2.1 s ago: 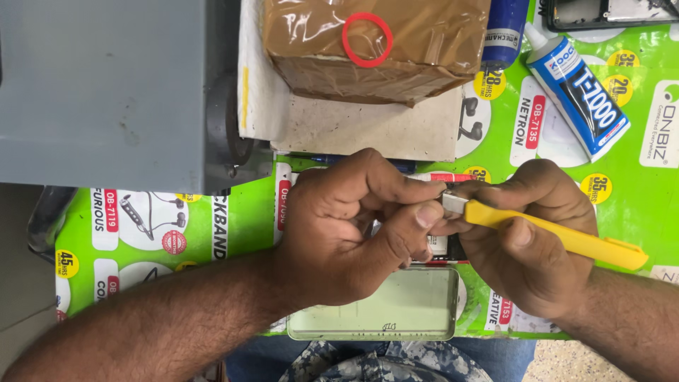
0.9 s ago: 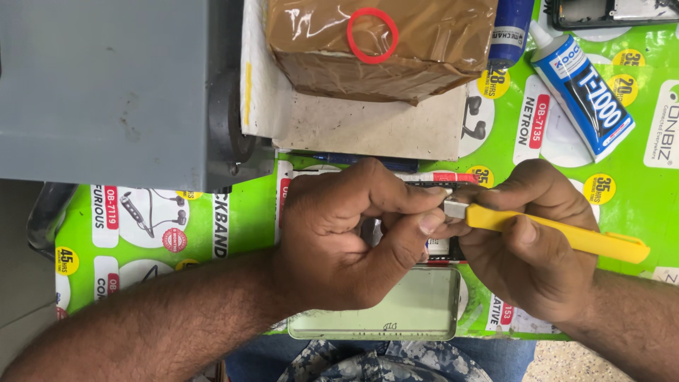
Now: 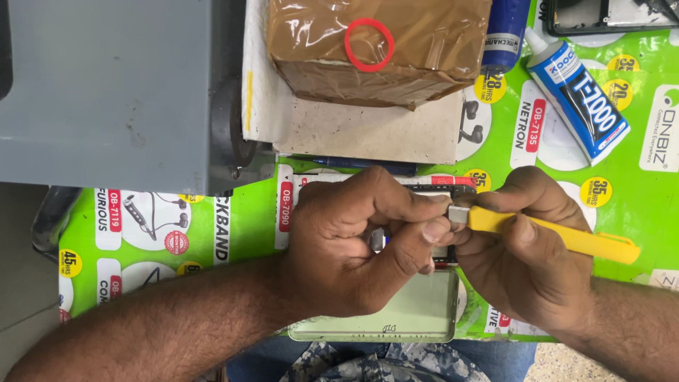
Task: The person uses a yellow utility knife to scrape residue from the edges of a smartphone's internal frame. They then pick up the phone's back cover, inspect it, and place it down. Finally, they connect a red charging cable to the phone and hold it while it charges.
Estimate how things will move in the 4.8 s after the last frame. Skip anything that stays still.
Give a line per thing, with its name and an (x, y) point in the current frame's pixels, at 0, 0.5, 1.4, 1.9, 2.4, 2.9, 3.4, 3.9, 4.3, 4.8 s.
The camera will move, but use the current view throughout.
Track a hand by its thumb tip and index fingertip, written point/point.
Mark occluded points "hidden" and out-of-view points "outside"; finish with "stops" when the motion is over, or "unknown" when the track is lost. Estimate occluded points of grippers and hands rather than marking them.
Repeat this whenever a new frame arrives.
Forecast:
yellow utility knife: (545, 232) (547, 236) (549, 233) (549, 232) (566, 256) (550, 219) (563, 279) (537, 226) (529, 227) (561, 273)
left hand: (433, 235)/(423, 227) (427, 232)/(422, 216) (428, 231)/(422, 229) (421, 231)/(415, 228) (420, 227)/(409, 225) (424, 231)/(415, 227) (419, 229)/(416, 228) (420, 229)/(414, 226) (421, 227)/(418, 223) (418, 225)/(409, 221)
right hand: (528, 225)/(496, 212) (528, 233)/(500, 219) (530, 232)/(497, 219) (530, 234)/(497, 221) (508, 253)/(494, 218) (533, 213)/(496, 206) (490, 262)/(493, 227) (523, 225)/(483, 211) (519, 222)/(480, 212) (513, 269)/(504, 218)

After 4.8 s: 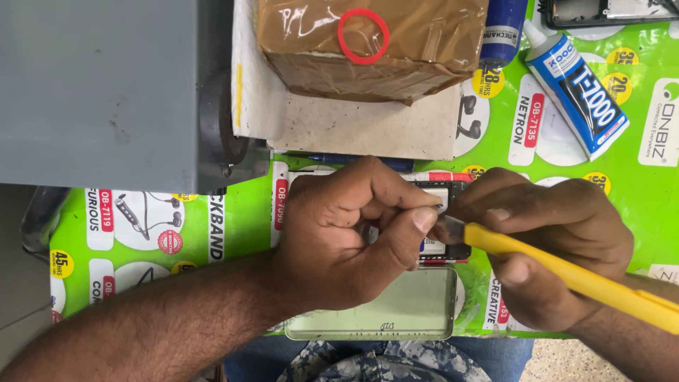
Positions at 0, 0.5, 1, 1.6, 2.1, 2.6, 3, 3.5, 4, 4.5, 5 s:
yellow utility knife: (568, 273) (564, 267) (563, 245) (546, 214) (580, 206) (572, 235) (578, 213) (582, 220) (591, 179) (550, 144) (492, 140)
small orange flex cable: hidden hidden hidden hidden (438, 198) (448, 224) (454, 229) hidden hidden hidden (436, 152)
left hand: (420, 223)/(411, 220) (425, 224)/(414, 223) (422, 222)/(420, 219) (425, 224)/(420, 217) (421, 213)/(414, 212) (432, 235)/(430, 224) (425, 240)/(423, 227) (415, 227)/(407, 226) (408, 169)/(400, 171) (406, 165)/(405, 154) (411, 169)/(424, 152)
right hand: (518, 268)/(509, 217) (506, 256)/(496, 208) (515, 244)/(487, 215) (524, 213)/(480, 211) (587, 198)/(521, 170) (469, 228)/(507, 192) (486, 224)/(503, 184) (502, 232)/(524, 183) (509, 168)/(594, 100) (470, 156)/(501, 126) (452, 161)/(467, 154)

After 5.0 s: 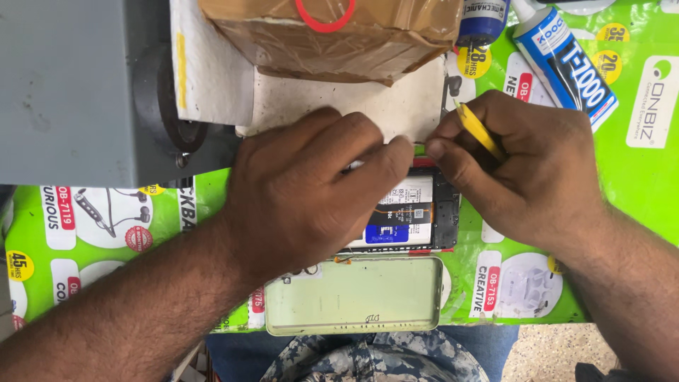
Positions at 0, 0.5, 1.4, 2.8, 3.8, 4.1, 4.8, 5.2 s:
yellow utility knife: (477, 129) (527, 110) (547, 94) (527, 168) (395, 301) (405, 305) (478, 194) (489, 212)
left hand: (393, 163)/(404, 144) (376, 151)/(371, 151) (373, 171)/(360, 162) outside (274, 352)/(250, 336) (276, 342)/(251, 325) (283, 369)/(274, 344) outside/(247, 372)
right hand: (438, 153)/(453, 145) (485, 133)/(488, 124) (560, 112)/(531, 70) (529, 153)/(530, 106) (386, 299)/(386, 224) (384, 283)/(396, 215) (483, 171)/(512, 153) (473, 199)/(500, 150)

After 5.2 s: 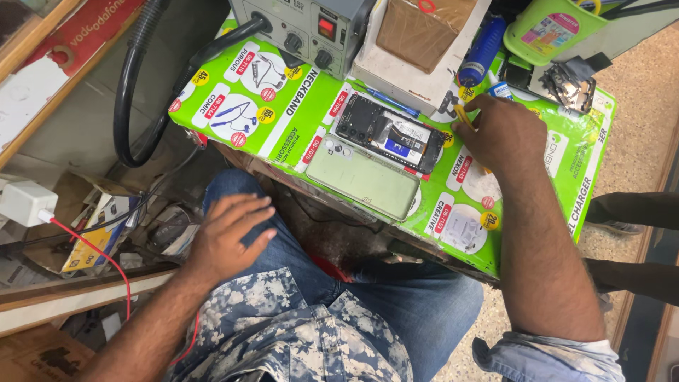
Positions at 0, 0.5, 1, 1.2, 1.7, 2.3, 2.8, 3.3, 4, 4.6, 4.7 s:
black smartphone body: (389, 134) (390, 136) (397, 129) (401, 129) (410, 123) (410, 123) hidden hidden hidden hidden hidden
light green phone back cover: (363, 177) (363, 177) (363, 177) (363, 177) (376, 183) (393, 151) (396, 150) (393, 150) (392, 146) stops
left hand: (270, 235)/(270, 212) (320, 193)/(321, 146) (329, 194)/(332, 159) (329, 192)/(331, 167) (337, 184)/(333, 159) (356, 134)/(351, 113) (367, 125)/(364, 105) (349, 163)/(355, 114) (349, 161)/(354, 124) stops
right hand: (454, 129)/(470, 110) (425, 152)/(447, 123) (423, 166)/(443, 124) (423, 169)/(443, 127) (434, 144)/(448, 124) (437, 175)/(439, 150) (439, 161)/(451, 142) (436, 160)/(451, 139) (412, 187)/(412, 130) (410, 188)/(418, 134) (408, 187)/(418, 131)

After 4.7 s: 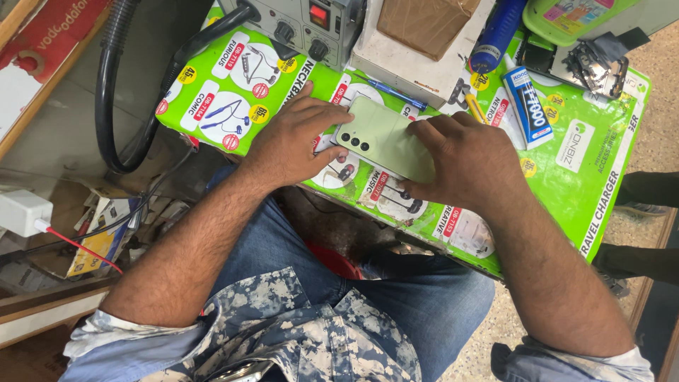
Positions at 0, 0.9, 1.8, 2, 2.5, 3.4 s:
black smartphone body: hidden (392, 171) (669, 56) (658, 61) outside (672, 23)
light green phone back cover: (390, 139) (392, 143) (628, 10) (546, 32) (551, 100) (528, 31)
left hand: (343, 155)/(348, 118) (343, 158)/(347, 106) (535, 62)/(549, 22) (527, 71)/(535, 39) (534, 100)/(546, 67) (542, 61)/(556, 30)
right hand: (407, 188)/(418, 126) (412, 193)/(418, 127) (583, 141)/(518, 75) (593, 118)/(593, 59) (568, 107)/(596, 94) (587, 75)/(588, 55)

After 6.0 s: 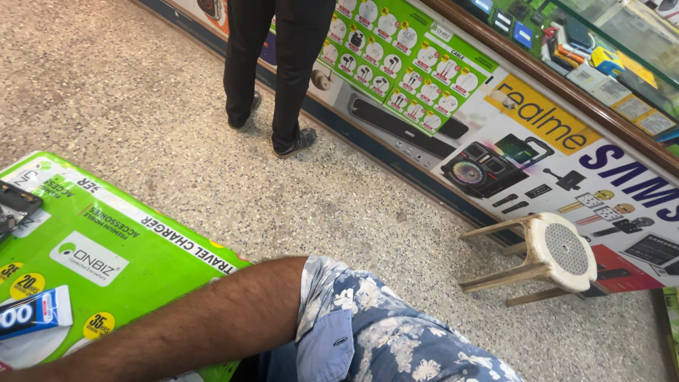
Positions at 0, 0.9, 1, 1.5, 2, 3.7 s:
left hand: (2, 261)/outside outside outside outside outside outside

